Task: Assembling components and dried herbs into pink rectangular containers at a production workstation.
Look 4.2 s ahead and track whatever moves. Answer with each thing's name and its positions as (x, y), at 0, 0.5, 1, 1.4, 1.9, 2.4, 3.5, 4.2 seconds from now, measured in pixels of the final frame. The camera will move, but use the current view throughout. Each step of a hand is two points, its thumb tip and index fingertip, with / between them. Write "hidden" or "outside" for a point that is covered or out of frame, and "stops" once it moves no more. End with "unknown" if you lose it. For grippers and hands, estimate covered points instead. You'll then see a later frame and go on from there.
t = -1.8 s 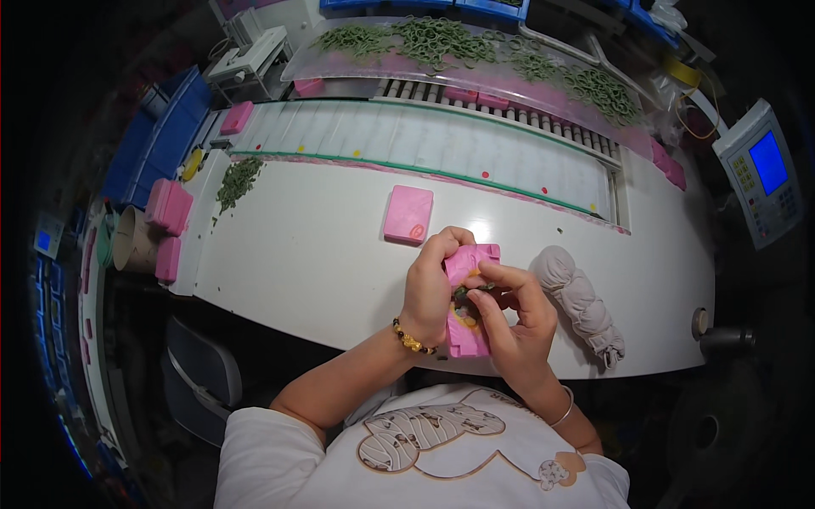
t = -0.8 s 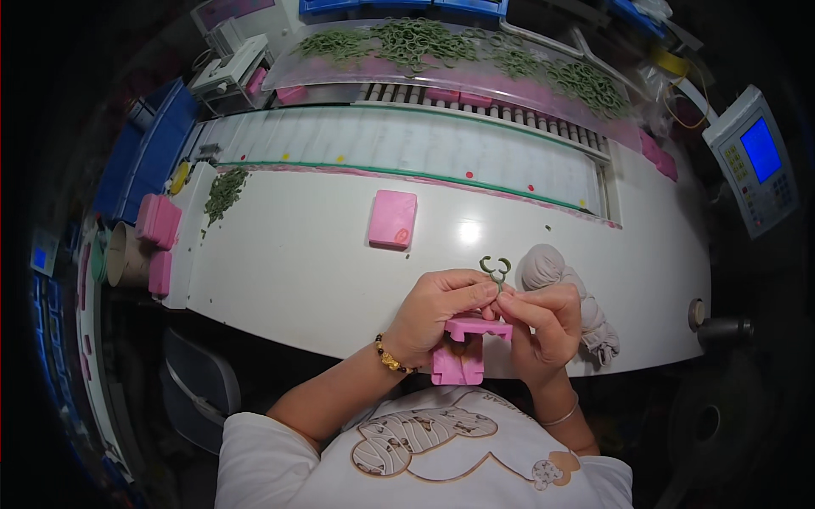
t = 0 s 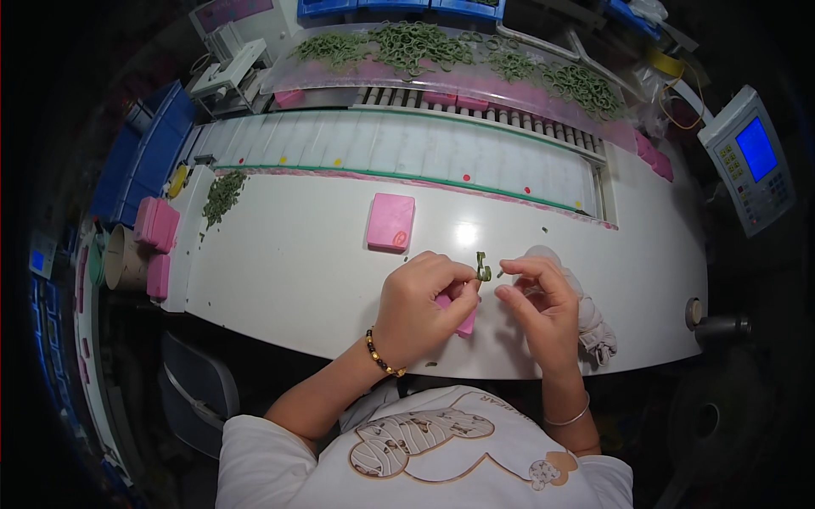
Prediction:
pink hinged mold box: (458, 314) hidden hidden hidden (455, 319) (450, 314) (393, 54) (475, 266)
green wax ring piece: (483, 267) (493, 283) (495, 287) (494, 285) (482, 279) (477, 274) hidden hidden
left hand: (466, 288)/(469, 283) (470, 293)/(474, 282) (470, 289)/(476, 279) (468, 291)/(473, 282) (464, 289)/(461, 287) (459, 281)/(455, 283) (409, 14)/(404, 18) (449, 226)/(486, 238)
right hand: (499, 293)/(506, 268) (486, 296)/(485, 272) (494, 294)/(488, 276) (496, 290)/(489, 275) (518, 269)/(486, 262) (524, 262)/(482, 263) (497, 284)/(481, 266) (487, 307)/(471, 276)

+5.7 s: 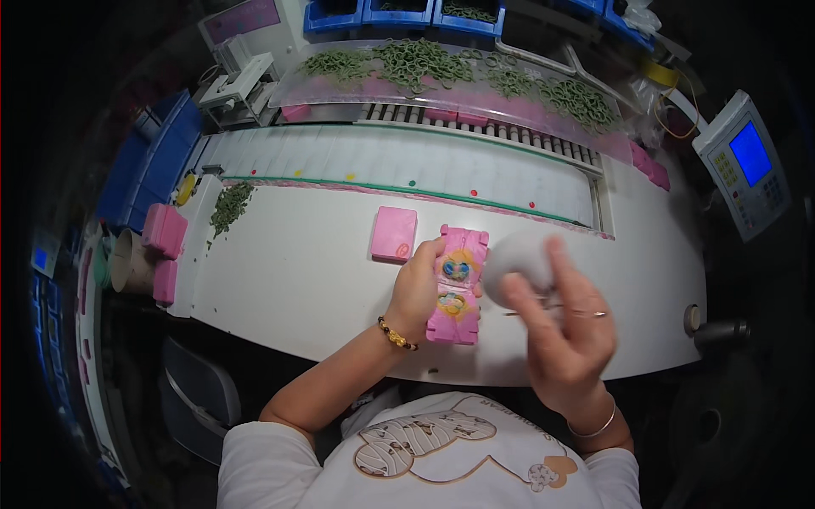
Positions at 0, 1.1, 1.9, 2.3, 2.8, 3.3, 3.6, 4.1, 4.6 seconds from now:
pink hinged mold box: (458, 286) (429, 285) (456, 274) (494, 288) (511, 287) (516, 286) (508, 267) (354, 168) (228, 151)
knotted white cloth pouch: (532, 280) (491, 293) (576, 300) stops
left hand: (438, 238)/(472, 256) (398, 249)/(437, 227) (416, 225)/(461, 243) (466, 267)/(476, 276) (476, 284)/(487, 287) (488, 303)/(494, 276) (477, 285)/(467, 254) (365, 192)/(351, 168) (368, 134)/(350, 110)
right hand: (520, 309)/(505, 275) (501, 333)/(470, 297) (498, 329)/(491, 297) (500, 332)/(494, 326) (514, 314)/(512, 311) (505, 311)/(518, 288) (495, 292)/(517, 280) (497, 289)/(499, 261) (435, 379)/(424, 364)

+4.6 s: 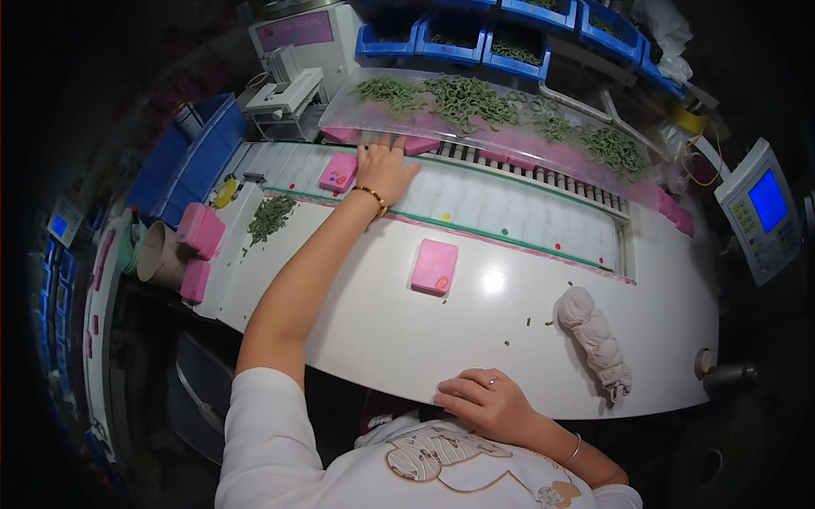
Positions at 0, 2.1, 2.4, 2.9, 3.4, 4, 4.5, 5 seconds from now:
pink hinged mold box: (434, 266) (499, 347) (493, 343) (488, 343) (502, 337) (486, 339) (489, 362) (480, 386)
green wax ring piece: hidden hidden hidden (482, 332) (496, 316) (484, 315) (489, 349) (513, 335)
left hand: (412, 165)/(396, 139) (492, 376)/(502, 330) (488, 348)/(490, 331) (480, 327)/(477, 334) (485, 294)/(508, 304) (472, 270)/(497, 304) (489, 301)/(493, 325) (502, 341)/(510, 350)
right hand: (458, 406)/(449, 392) (503, 346)/(494, 359) (502, 354)/(491, 351) (501, 363)/(493, 357) (521, 369)/(504, 342) (504, 367)/(518, 344) (501, 348)/(514, 338) (514, 358)/(527, 361)

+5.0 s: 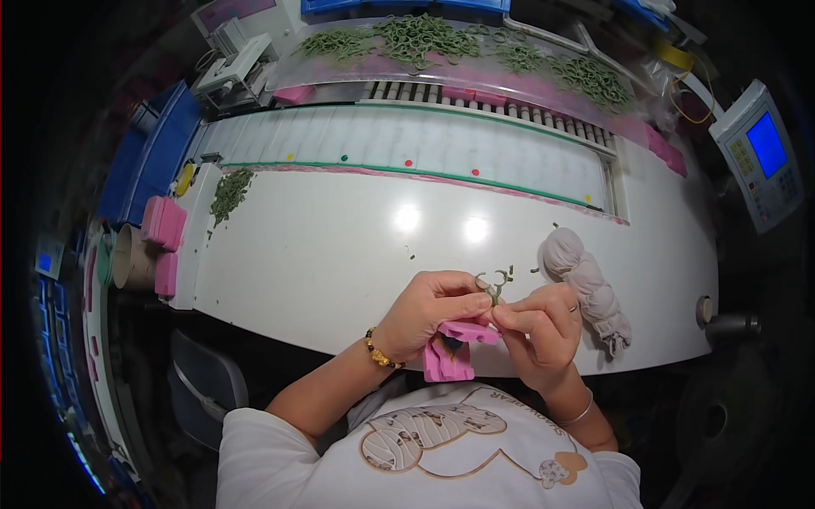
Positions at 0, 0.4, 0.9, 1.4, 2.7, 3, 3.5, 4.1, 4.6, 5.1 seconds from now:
pink hinged mold box: (456, 349) (464, 333) (456, 306) (452, 310) (394, 133) (411, 55) (447, 252) (467, 260) (475, 293) (462, 287)
green wax ring piece: (492, 286) (490, 293) (480, 269) (488, 285) hidden hidden hidden hidden hidden hidden
knotted white cloth pouch: (587, 288) (587, 288) (587, 288) (587, 288) (587, 288) (587, 288) (587, 288) (587, 288) (573, 277) (556, 280)
left hand: (480, 295)/(490, 304) (482, 313)/(483, 305) (468, 287)/(465, 280) (474, 296)/(468, 284) (415, 92)/(412, 96) (424, 26)/(418, 25) (461, 187)/(476, 197) (441, 199)/(500, 231) (461, 224)/(508, 260) (438, 230)/(488, 250)
right hand: (494, 313)/(508, 316) (488, 319)/(501, 314) (500, 291)/(509, 278) (480, 297)/(486, 281) (495, 293)/(506, 255) (488, 297)/(495, 263) (476, 296)/(484, 262) (475, 322)/(456, 295) (577, 289)/(575, 242) (540, 321)/(527, 284)

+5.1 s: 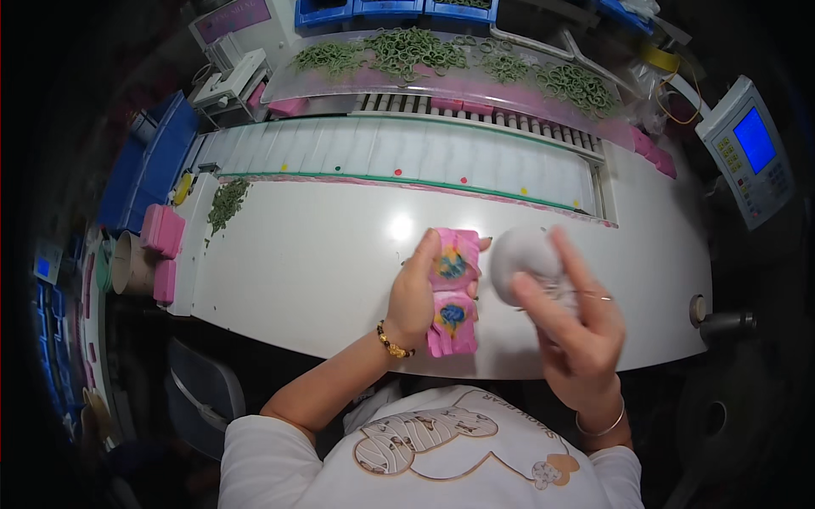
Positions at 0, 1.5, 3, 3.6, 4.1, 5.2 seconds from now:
pink hinged mold box: (453, 291) (492, 316) (481, 306) (476, 308) (485, 304) (477, 287)
knotted white cloth pouch: (541, 280) (569, 299) stops
left hand: (430, 236)/(478, 255) (476, 316)/(483, 286) (477, 320)/(468, 274) (475, 322)/(473, 282) (475, 324)/(475, 295) (469, 312)/(471, 290)
right hand: (529, 322)/(513, 284) (494, 315)/(503, 301) (491, 309)/(492, 286) (500, 306)/(496, 287) (491, 313)/(489, 296) (484, 323)/(494, 297)

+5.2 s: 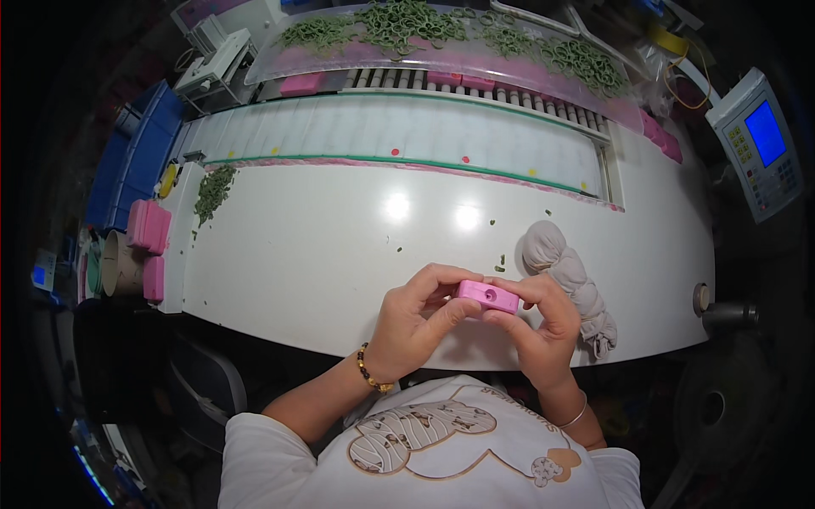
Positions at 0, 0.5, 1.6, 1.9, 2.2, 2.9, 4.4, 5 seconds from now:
pink hinged mold box: (488, 298) (493, 330) (300, 89) stops
row of pink mold boxes: (660, 136) (660, 136) (660, 136) (660, 136) (660, 136) (660, 136) (624, 180) (526, 214)
left hand: (470, 304)/(473, 279) (467, 344)/(487, 286) (322, 83)/(295, 65) (345, 73)/(346, 47) (375, 67)/(366, 57) (490, 93)/(477, 65) (586, 195)/(596, 160) (425, 240)/(442, 191)
right hand: (486, 314)/(497, 287) (520, 316)/(520, 255) (619, 255)/(623, 236) (623, 249)/(623, 237) (624, 245)/(623, 238) (639, 191)/(647, 188) (665, 198)/(670, 194) (598, 248)/(615, 220)

